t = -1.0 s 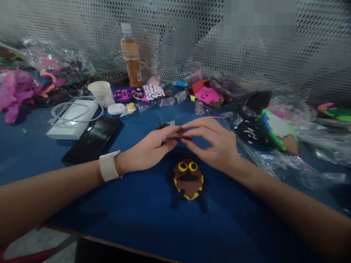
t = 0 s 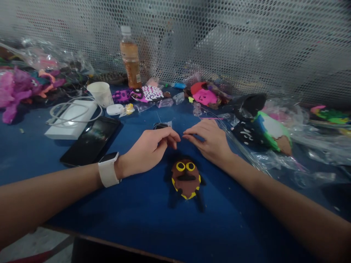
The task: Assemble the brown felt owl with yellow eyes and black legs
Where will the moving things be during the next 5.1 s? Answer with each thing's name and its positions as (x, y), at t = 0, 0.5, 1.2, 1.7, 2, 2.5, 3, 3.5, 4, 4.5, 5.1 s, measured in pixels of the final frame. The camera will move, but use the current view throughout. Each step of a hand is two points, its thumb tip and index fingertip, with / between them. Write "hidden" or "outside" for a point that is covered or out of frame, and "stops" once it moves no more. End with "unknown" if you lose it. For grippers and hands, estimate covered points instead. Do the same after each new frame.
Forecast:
left hand: (165, 140)/(179, 143) (167, 141)/(180, 144) (168, 142)/(181, 146) (168, 143)/(182, 144) (168, 143)/(182, 144) (169, 144)/(182, 144) (165, 148)/(184, 140) stops
right hand: (184, 137)/(185, 136) (182, 139)/(183, 138) (183, 139)/(179, 140) (183, 137)/(178, 137) (183, 138)/(180, 137) (184, 137)/(181, 138) (182, 138)/(183, 139) (182, 140)/(179, 141) (182, 140)/(179, 140) (181, 143)/(180, 143) (181, 141)/(181, 142)

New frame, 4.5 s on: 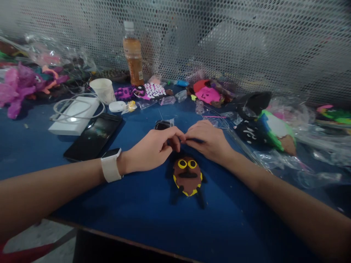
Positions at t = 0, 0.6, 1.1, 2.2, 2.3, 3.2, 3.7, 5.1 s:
left hand: (168, 146)/(185, 143) (169, 146)/(184, 146) (166, 145)/(183, 146) (165, 144)/(183, 147) (165, 144)/(183, 147) (166, 146)/(183, 151) stops
right hand: (183, 140)/(182, 141) (183, 139)/(183, 140) (186, 135)/(180, 133) (185, 137)/(181, 136) (184, 138)/(181, 137) (191, 150)/(185, 148) (187, 151)/(184, 152) (187, 152)/(183, 154)

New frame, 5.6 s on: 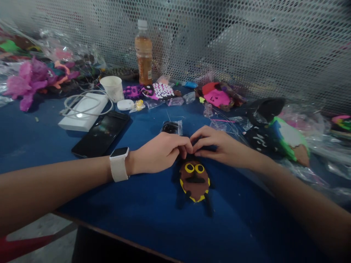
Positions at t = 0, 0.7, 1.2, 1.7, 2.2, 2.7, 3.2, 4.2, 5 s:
brown owl figure with yellow eyes and black legs: (195, 181) (195, 181) (195, 181) (198, 190) (197, 187) (196, 187) (194, 188) (205, 114) (189, 111)
left hand: (174, 149)/(191, 156) (175, 148)/(193, 156) (179, 149)/(190, 155) (185, 161)/(193, 165) (203, 158)/(196, 164) (200, 158)/(194, 166) (198, 155)/(188, 166) (190, 165)/(195, 162) (188, 166)/(194, 163)
right hand: (195, 155)/(191, 155) (196, 156)/(190, 158) (200, 156)/(194, 152) (206, 171)/(201, 165) (204, 170)/(199, 167) (215, 194)/(201, 182) (207, 191)/(195, 186) (208, 113)/(210, 105) (188, 118)/(179, 116)

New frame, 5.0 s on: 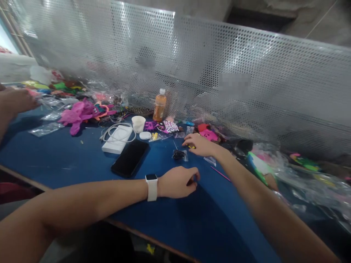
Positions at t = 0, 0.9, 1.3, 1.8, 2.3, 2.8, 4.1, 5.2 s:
right hand: (190, 149)/(183, 147) (184, 138)/(184, 135) (186, 136)/(187, 134) (189, 133)/(189, 134) (192, 133)/(190, 132) (194, 134)/(192, 132) (189, 133)/(189, 132) unknown

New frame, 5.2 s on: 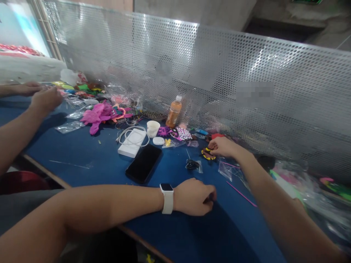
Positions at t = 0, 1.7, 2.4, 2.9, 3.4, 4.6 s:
left hand: (210, 204)/(213, 200) (212, 210)/(213, 209) (220, 204)/(218, 195) (216, 173)/(215, 163) (212, 165)/(210, 153) (205, 175)/(224, 166)

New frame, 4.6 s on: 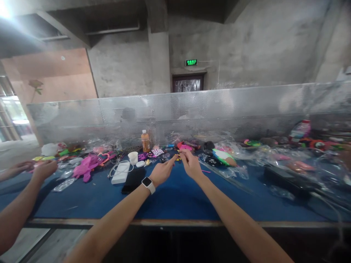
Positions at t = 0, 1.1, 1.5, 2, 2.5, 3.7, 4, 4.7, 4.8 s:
left hand: (171, 166)/(177, 155) (172, 164)/(177, 157) (173, 162)/(174, 153) (173, 162)/(172, 159) (172, 162)/(174, 161) (169, 159)/(170, 158) (168, 159)/(168, 159) (169, 161)/(170, 162) (168, 161)/(170, 162)
right hand: (179, 155)/(179, 153) (183, 154)/(180, 154) (183, 155)/(181, 156) (175, 161)/(176, 164) (175, 161)/(175, 161) (174, 157)/(171, 158) (173, 158)/(169, 159) (172, 160)/(172, 162) (171, 161)/(172, 163)

